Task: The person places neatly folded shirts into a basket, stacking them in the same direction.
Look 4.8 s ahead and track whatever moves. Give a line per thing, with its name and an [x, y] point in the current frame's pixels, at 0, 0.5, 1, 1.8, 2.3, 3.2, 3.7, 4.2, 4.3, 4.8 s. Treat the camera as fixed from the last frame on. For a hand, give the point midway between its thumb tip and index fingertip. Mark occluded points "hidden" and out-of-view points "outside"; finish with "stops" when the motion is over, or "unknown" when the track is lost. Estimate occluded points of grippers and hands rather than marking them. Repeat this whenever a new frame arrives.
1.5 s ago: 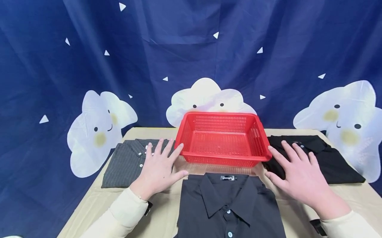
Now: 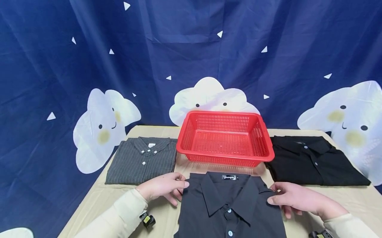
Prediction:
folded plain charcoal shirt: [230, 214] [230, 215] [230, 215] [228, 215] [229, 210] [229, 191] [226, 169] [226, 150] [225, 146] [225, 132]
left hand: [187, 186] [191, 189] [192, 192] [193, 200] [191, 194] [187, 173] [188, 148] [188, 130] [187, 127] [188, 116]

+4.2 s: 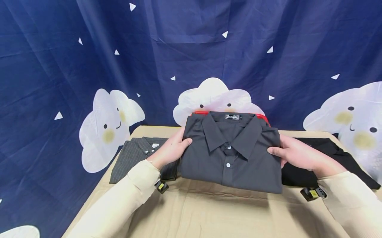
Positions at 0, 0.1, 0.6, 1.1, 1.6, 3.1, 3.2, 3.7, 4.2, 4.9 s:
folded plain charcoal shirt: [230, 151] [230, 147] [230, 133] [229, 128] [228, 134] [228, 141] stops
left hand: [192, 131] [192, 127] [192, 117] [195, 115] [197, 119] [202, 130] [203, 131] [202, 133] [204, 131] [203, 128]
right hand: [266, 147] [265, 143] [264, 126] [261, 120] [259, 124] [256, 137] [256, 138] [256, 139] [255, 136] [254, 131]

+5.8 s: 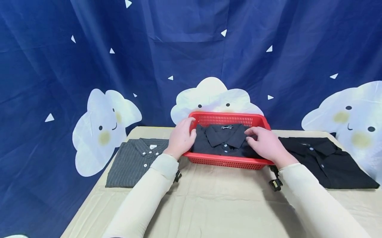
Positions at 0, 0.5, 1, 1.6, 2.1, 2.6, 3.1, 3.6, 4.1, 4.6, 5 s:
left hand: [193, 124] [158, 126] [125, 142] [115, 155] [115, 160] [115, 159] [117, 155] [119, 154] [117, 155] [116, 151] [117, 150]
right hand: [245, 136] [209, 157] [182, 170] [176, 161] [173, 162] [169, 160] [169, 154] [170, 155] [173, 155] [172, 153] [168, 152]

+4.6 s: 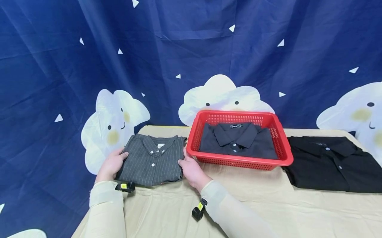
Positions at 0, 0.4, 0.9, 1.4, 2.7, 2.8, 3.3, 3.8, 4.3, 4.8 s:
folded gray pinstriped shirt: [152, 161] [151, 160] [148, 158] [150, 150] [172, 133] [174, 133] [186, 127] [208, 125] [223, 125] [233, 129]
left hand: [125, 150] [126, 149] [123, 145] [120, 138] [131, 122] [132, 122] [147, 115] [170, 113] [187, 112] [199, 116]
right hand: [179, 153] [175, 151] [170, 149] [175, 139] [207, 118] [209, 117] [222, 114] [243, 113] [257, 115] [266, 118]

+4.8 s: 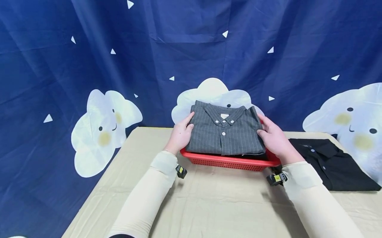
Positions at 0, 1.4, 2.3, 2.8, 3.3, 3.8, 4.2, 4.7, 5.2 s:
folded gray pinstriped shirt: [225, 131] [228, 137] stops
left hand: [193, 117] [199, 124] [203, 129] [203, 132] [202, 133] [201, 136] [199, 137] [201, 131] [205, 129]
right hand: [256, 120] [257, 125] [252, 129] [246, 141] [248, 141] [249, 136] [253, 138] [262, 128] [274, 128]

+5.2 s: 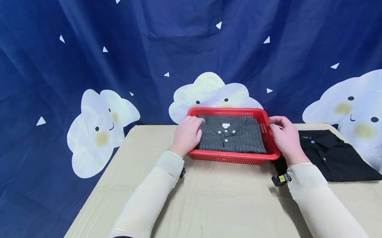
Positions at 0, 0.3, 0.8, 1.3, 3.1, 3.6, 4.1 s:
left hand: [202, 125] [226, 133] [289, 163] [314, 168] [289, 159] [288, 158] [291, 156]
right hand: [272, 121] [292, 125] [328, 131] [362, 138] unknown

